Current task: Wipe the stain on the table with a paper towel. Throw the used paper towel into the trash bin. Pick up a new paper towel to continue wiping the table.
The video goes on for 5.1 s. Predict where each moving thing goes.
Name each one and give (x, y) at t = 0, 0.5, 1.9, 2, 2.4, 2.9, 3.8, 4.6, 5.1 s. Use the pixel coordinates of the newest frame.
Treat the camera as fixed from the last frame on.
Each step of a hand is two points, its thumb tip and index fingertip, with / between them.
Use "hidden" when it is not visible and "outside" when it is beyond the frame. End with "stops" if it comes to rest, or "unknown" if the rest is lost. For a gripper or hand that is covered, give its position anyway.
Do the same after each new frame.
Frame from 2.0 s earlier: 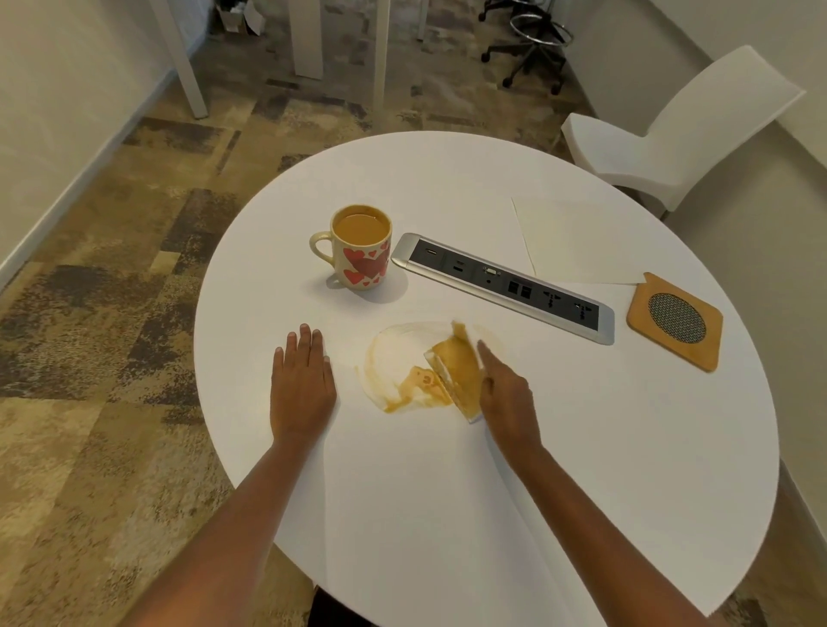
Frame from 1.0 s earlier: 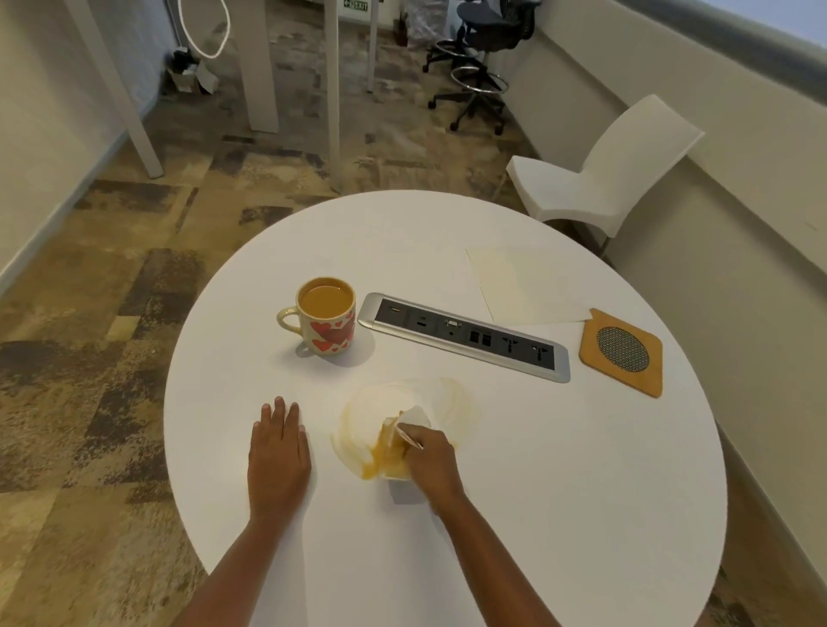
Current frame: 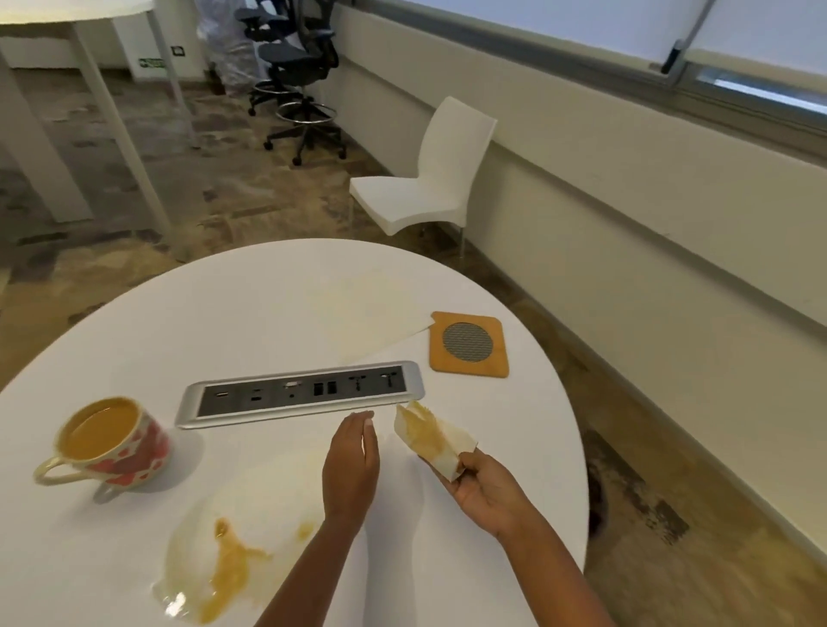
stained folded paper towel: (432, 438) (627, 410) hidden hidden hidden hidden hidden hidden hidden
white paper towel: (363, 313) (363, 313) (363, 313) (363, 313) (363, 313) (361, 312) (419, 273) (450, 319) (449, 320)
left hand: (366, 425)/(372, 415) (554, 404)/(551, 389) (430, 369)/(434, 357) (400, 365)/(400, 353) (344, 355)/(338, 343) (342, 351)/(343, 337) (368, 298)/(330, 285) (462, 339)/(470, 328) (466, 335)/(473, 330)
right hand: (450, 468)/(439, 441) (641, 431)/(632, 413) (525, 356)/(512, 351) (494, 354)/(476, 352) (418, 329)/(413, 319) (405, 338)/(403, 311) (485, 254)/(482, 237) (467, 331)/(455, 311) (466, 329)/(456, 310)

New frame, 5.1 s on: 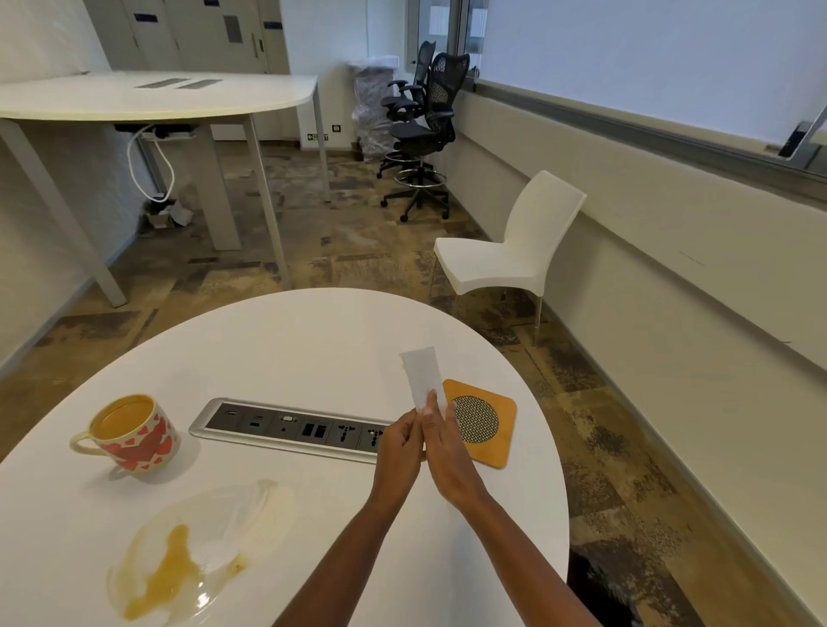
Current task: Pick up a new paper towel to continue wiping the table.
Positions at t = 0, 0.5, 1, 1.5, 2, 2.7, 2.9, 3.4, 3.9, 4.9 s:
white paper towel: (425, 392) (431, 428) (429, 445) (432, 463) (401, 470) (293, 521) (270, 518) (326, 477) (307, 506) (146, 559)
left hand: (426, 412)/(441, 408) (401, 412)/(418, 412) (403, 418)/(418, 417) (414, 446)/(419, 436) (373, 473)/(377, 448) (255, 501)/(252, 486) (232, 495)/(224, 484) (110, 509)/(130, 501) (87, 551)/(101, 523) (61, 553)/(94, 518)
right hand: (425, 405)/(432, 383) (459, 406)/(468, 390) (445, 422)/(462, 403) (437, 441)/(459, 417) (427, 468)/(416, 442) (314, 471)/(289, 468) (269, 472)/(245, 489) (317, 510)/(313, 453) (248, 494)/(292, 482) (122, 599)/(101, 575)

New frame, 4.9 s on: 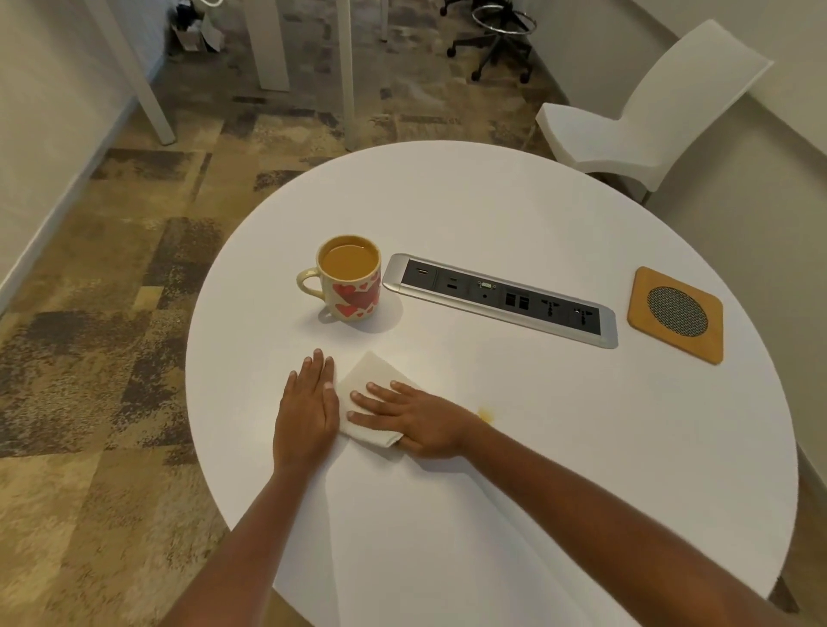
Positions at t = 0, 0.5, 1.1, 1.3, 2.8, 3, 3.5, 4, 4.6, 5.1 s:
white paper towel: (375, 399) (466, 396) (449, 430) (405, 432) (430, 385) (433, 382) (433, 363) (364, 413) (501, 429) (418, 459)
left hand: (327, 384)/(324, 356) (331, 406)/(327, 379) (322, 406)/(321, 376) (302, 404)/(302, 372) (289, 407)/(289, 371) (290, 408)/(291, 372) (290, 406)/(293, 373) (296, 402)/(297, 372) (306, 424)/(304, 395) (310, 428)/(302, 391)
right hand: (385, 432)/(351, 408) (492, 419)/(458, 391) (425, 474)/(424, 435) (381, 462)/(391, 409) (411, 400)/(425, 359) (410, 397)/(426, 360) (427, 375)/(425, 335) (359, 430)/(332, 397) (515, 458)/(493, 413) (409, 512)/(403, 475)

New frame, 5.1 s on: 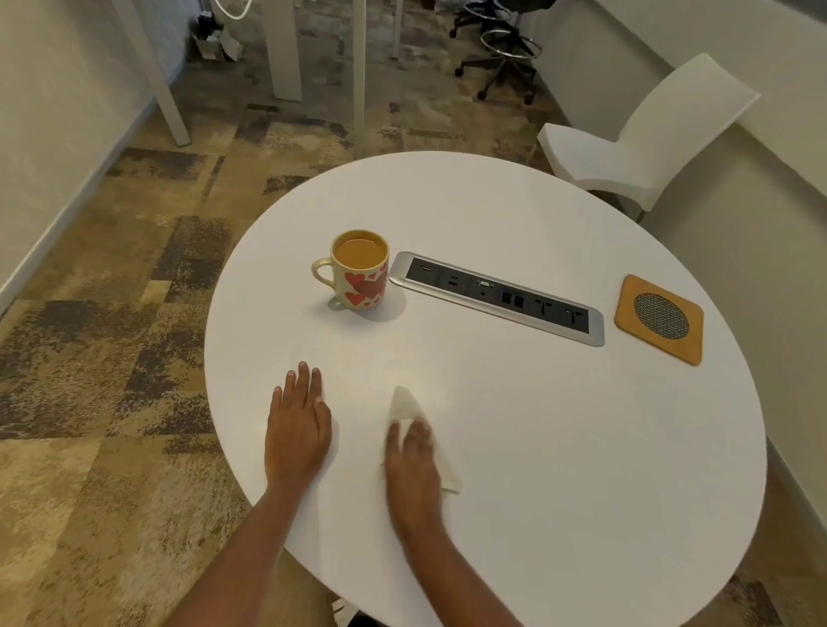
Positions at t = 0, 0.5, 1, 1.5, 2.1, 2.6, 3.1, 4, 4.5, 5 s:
white paper towel: (416, 437) (410, 414) (476, 406) (457, 383) (453, 377) (426, 319) (326, 383) (552, 442) (375, 392) (509, 367)
left hand: (319, 400)/(312, 370) (317, 400)/(311, 370) (316, 399)/(310, 373) (317, 399)/(311, 373) (315, 399)/(311, 375) (313, 383)/(309, 356) (311, 389)/(303, 357) (358, 454)/(348, 417) (331, 389)/(331, 360) (337, 345)/(343, 326)
right hand: (406, 484)/(402, 451) (403, 451)/(390, 424) (490, 410)/(492, 389) (481, 439)/(471, 420) (472, 390)/(468, 389) (437, 326)/(436, 325) (330, 392)/(332, 397) (553, 454)/(550, 450) (368, 405)/(363, 410) (503, 378)/(501, 385)

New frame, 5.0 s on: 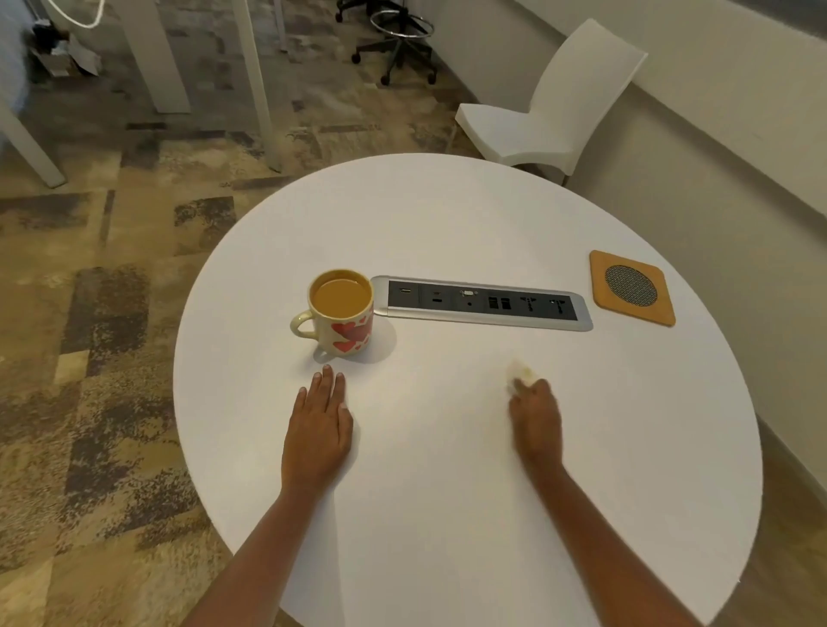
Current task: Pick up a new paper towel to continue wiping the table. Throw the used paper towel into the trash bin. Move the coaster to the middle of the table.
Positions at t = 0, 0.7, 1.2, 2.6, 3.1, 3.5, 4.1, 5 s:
white paper towel: (521, 378) (368, 380) (487, 406) (775, 407) (755, 421) hidden hidden hidden
square wooden coaster with mesh center: (631, 286) (631, 286) (631, 286) (631, 286) (631, 286) (631, 286) (634, 285) (605, 345)
left hand: (341, 405)/(336, 377) (340, 406)/(333, 384) (383, 422)/(372, 401) (766, 383)/(755, 359) (719, 350)/(701, 329) (640, 308)/(617, 293) (616, 282)/(604, 287) (568, 357)/(560, 353)
right hand: (517, 390)/(516, 396) (371, 386)/(369, 398) (492, 417)/(487, 428) (823, 411)/(820, 408) (796, 389)/(779, 382) (723, 319)/(706, 313) (682, 302)/(675, 305) (656, 370)/(641, 349)

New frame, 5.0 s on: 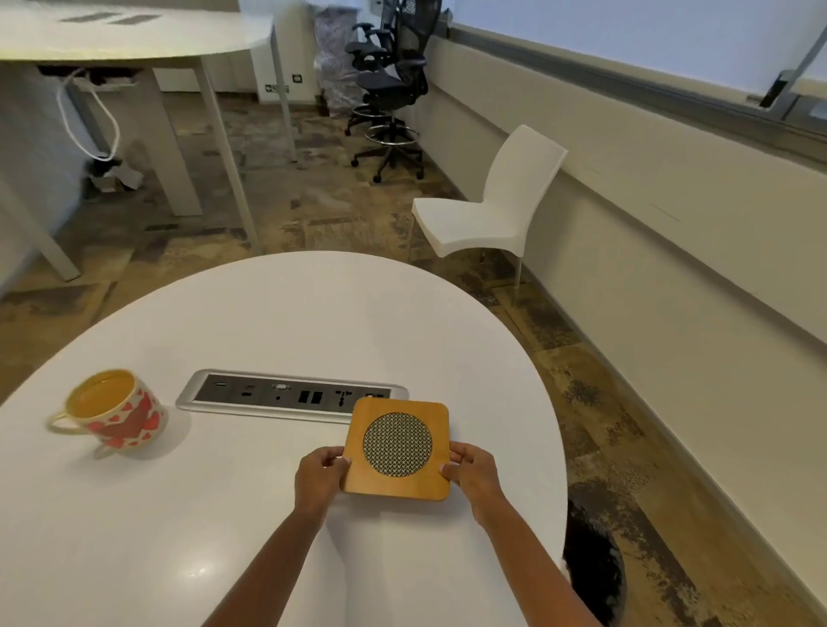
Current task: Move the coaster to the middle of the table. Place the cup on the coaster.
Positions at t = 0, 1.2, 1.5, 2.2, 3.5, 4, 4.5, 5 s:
square wooden coaster with mesh center: (397, 446) (224, 482) (220, 483) (203, 498) stops
mug with red hearts: (116, 410) (116, 410) (116, 410) (116, 410) (164, 404) (223, 426) (236, 458) (233, 463)
left hand: (344, 459)/(346, 453) (170, 497)/(176, 487) (171, 497)/(176, 485) (94, 458)/(94, 454) (79, 411)/(94, 398) (144, 422)/(161, 412) (159, 445)/(177, 436) (154, 456)/(174, 444)
right hand: (443, 476)/(443, 450) (266, 516)/(283, 488) (268, 519)/(282, 491) (187, 457)/(219, 422) (108, 417)/(166, 366) (161, 438)/(230, 386) (174, 463)/(252, 411) (168, 469)/(247, 418)

